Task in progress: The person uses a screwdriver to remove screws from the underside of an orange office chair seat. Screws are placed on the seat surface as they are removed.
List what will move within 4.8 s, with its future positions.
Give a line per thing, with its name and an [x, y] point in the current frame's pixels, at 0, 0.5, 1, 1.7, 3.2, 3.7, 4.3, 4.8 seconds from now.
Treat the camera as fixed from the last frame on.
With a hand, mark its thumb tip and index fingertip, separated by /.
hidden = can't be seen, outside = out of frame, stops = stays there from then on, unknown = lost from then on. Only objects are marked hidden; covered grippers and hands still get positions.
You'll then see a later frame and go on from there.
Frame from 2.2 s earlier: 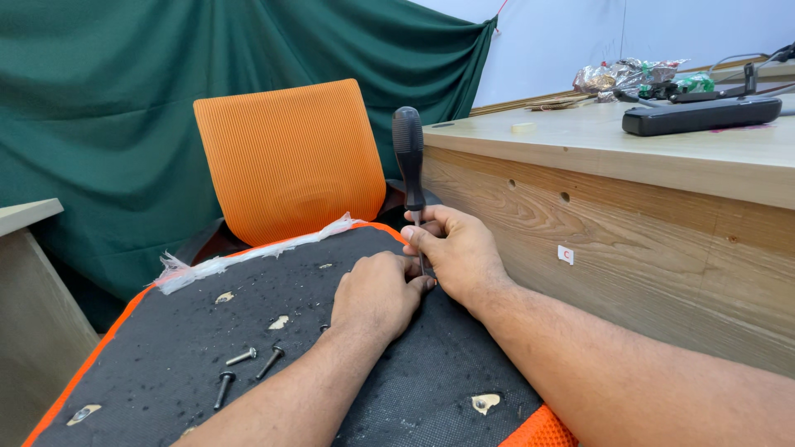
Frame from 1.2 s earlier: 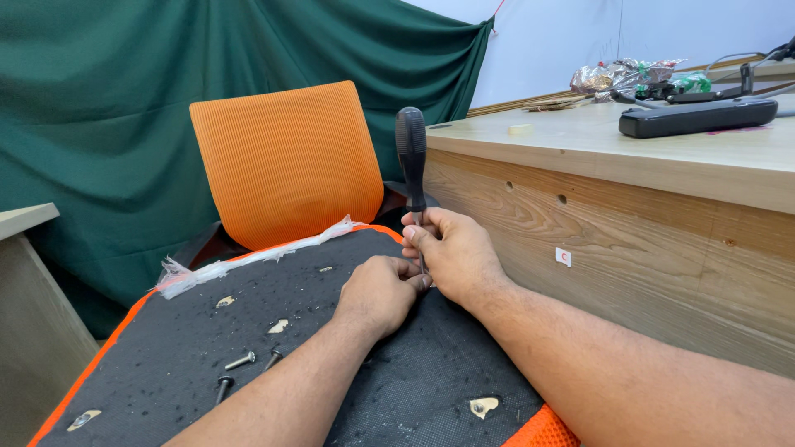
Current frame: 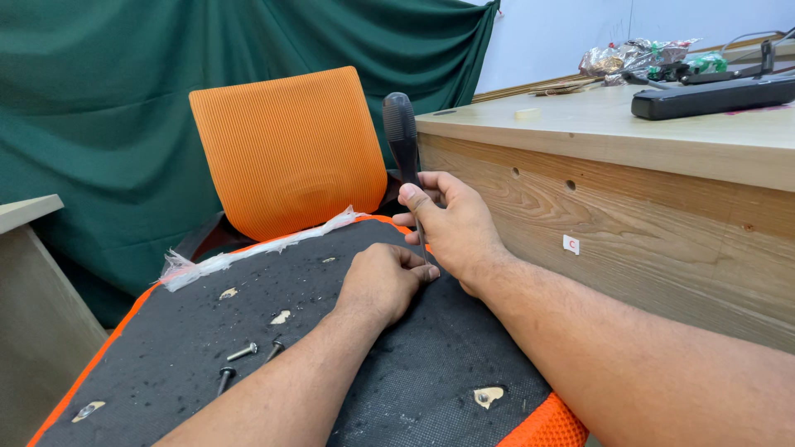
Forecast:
black-handled screwdriver: [409, 171] [410, 173] [398, 181] [415, 178] [419, 173] [359, 216] [414, 176] [397, 182]
left hand: [437, 274]/[424, 280] [434, 271]/[424, 273] [435, 272]/[417, 278] [435, 267]/[422, 273] [439, 267]/[430, 270] [421, 262]/[407, 252] [436, 272]/[423, 277] [427, 253]/[413, 272]
right hand: [407, 188]/[409, 182] [406, 194]/[407, 185] [400, 219]/[399, 213] [410, 217]/[415, 219] [423, 192]/[419, 188] [394, 230]/[387, 222] [414, 215]/[410, 221] [410, 226]/[405, 227]

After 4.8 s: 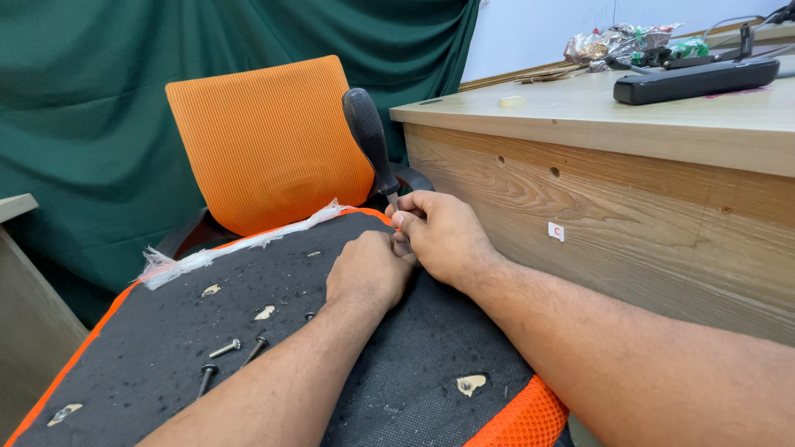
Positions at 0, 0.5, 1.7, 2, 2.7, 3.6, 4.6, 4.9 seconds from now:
black-handled screwdriver: [383, 171] [393, 168] [398, 166] [403, 167] [402, 167] [395, 166] [393, 168] [399, 167]
left hand: [415, 243]/[401, 262] [422, 256]/[406, 262] [416, 249]/[406, 261] [417, 237]/[424, 240] [412, 243]/[407, 245] [408, 247]/[404, 254] [415, 249]/[405, 259] [420, 273]/[398, 255]

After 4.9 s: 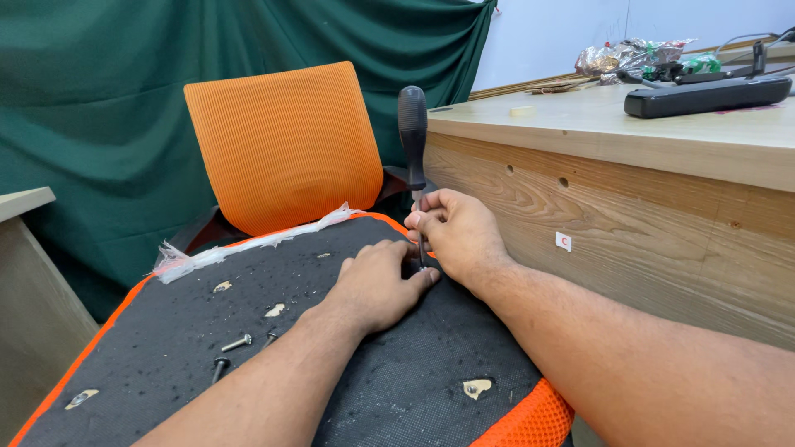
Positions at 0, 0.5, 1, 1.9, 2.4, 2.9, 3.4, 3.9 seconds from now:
black-handled screwdriver: [416, 174] [409, 178] [413, 176] [412, 176] [412, 177] [400, 181] [402, 178] [384, 186]
left hand: [433, 279]/[411, 261] [429, 285]/[412, 265] [421, 289]/[410, 272] [421, 290]/[410, 270] [422, 290]/[413, 271] [420, 293]/[412, 273] [420, 290]/[413, 272] [379, 227]/[357, 209]
right hand: [414, 216]/[416, 216] [408, 222]/[407, 222] [411, 223]/[406, 221] [411, 227]/[410, 227] [413, 226]/[415, 225] [409, 236]/[414, 231] [410, 235]/[409, 237] [386, 243]/[380, 244]

